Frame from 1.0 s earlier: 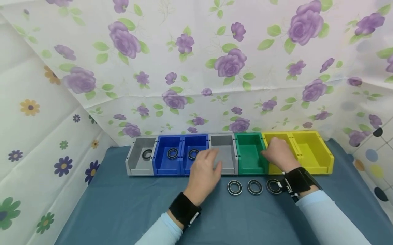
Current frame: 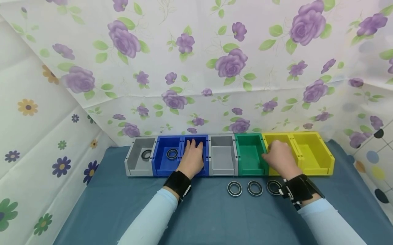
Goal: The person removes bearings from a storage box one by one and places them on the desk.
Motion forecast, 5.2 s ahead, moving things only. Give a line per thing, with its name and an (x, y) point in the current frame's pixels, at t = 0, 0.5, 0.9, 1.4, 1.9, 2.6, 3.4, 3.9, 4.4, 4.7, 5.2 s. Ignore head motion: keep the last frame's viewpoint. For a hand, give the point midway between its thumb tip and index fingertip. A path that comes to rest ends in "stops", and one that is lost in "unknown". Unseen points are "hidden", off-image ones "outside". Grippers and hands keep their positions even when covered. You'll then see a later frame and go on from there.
black and silver ball bearing: hidden hidden hidden hidden (198, 159) (195, 152) (206, 157) (211, 169) (212, 180) (211, 184) (212, 188)
left hand: (200, 149) (201, 152) (200, 158) (199, 160) (199, 161) (198, 149) (209, 154) (214, 167) (215, 177) (214, 181) (214, 186)

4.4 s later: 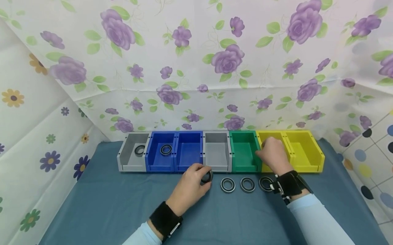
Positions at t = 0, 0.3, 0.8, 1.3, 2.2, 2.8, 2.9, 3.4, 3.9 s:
black and silver ball bearing: (206, 176) (205, 181) (206, 184) stops
left hand: (209, 174) (208, 178) (208, 183) (208, 184) (207, 185) (202, 169) (198, 162) (171, 142) (168, 144)

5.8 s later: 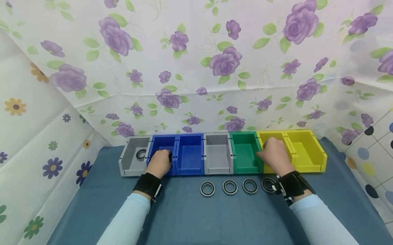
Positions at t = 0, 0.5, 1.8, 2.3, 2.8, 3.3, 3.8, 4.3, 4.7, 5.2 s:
black and silver ball bearing: (167, 157) (166, 157) (163, 149) (173, 160) (182, 177) (184, 185) (186, 188) stops
left hand: (170, 157) (169, 160) (166, 146) (176, 158) (185, 174) (188, 182) (189, 185) (190, 187) (190, 186) (184, 171)

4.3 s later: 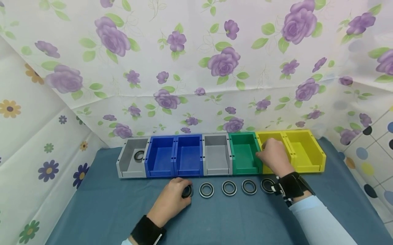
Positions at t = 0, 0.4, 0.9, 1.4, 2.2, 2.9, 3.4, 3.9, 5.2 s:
left hand: (189, 188) (189, 187) (183, 172) (159, 151) (137, 149) (141, 155) (142, 154) (141, 156) (138, 154)

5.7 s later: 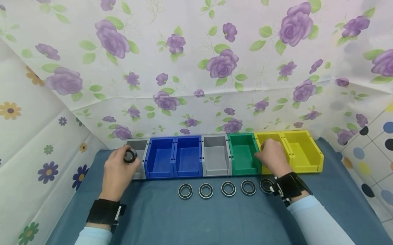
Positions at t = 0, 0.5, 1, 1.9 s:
black and silver ball bearing: (130, 156) (143, 165) (155, 178) hidden
left hand: (133, 152) (147, 161) (159, 174) unknown

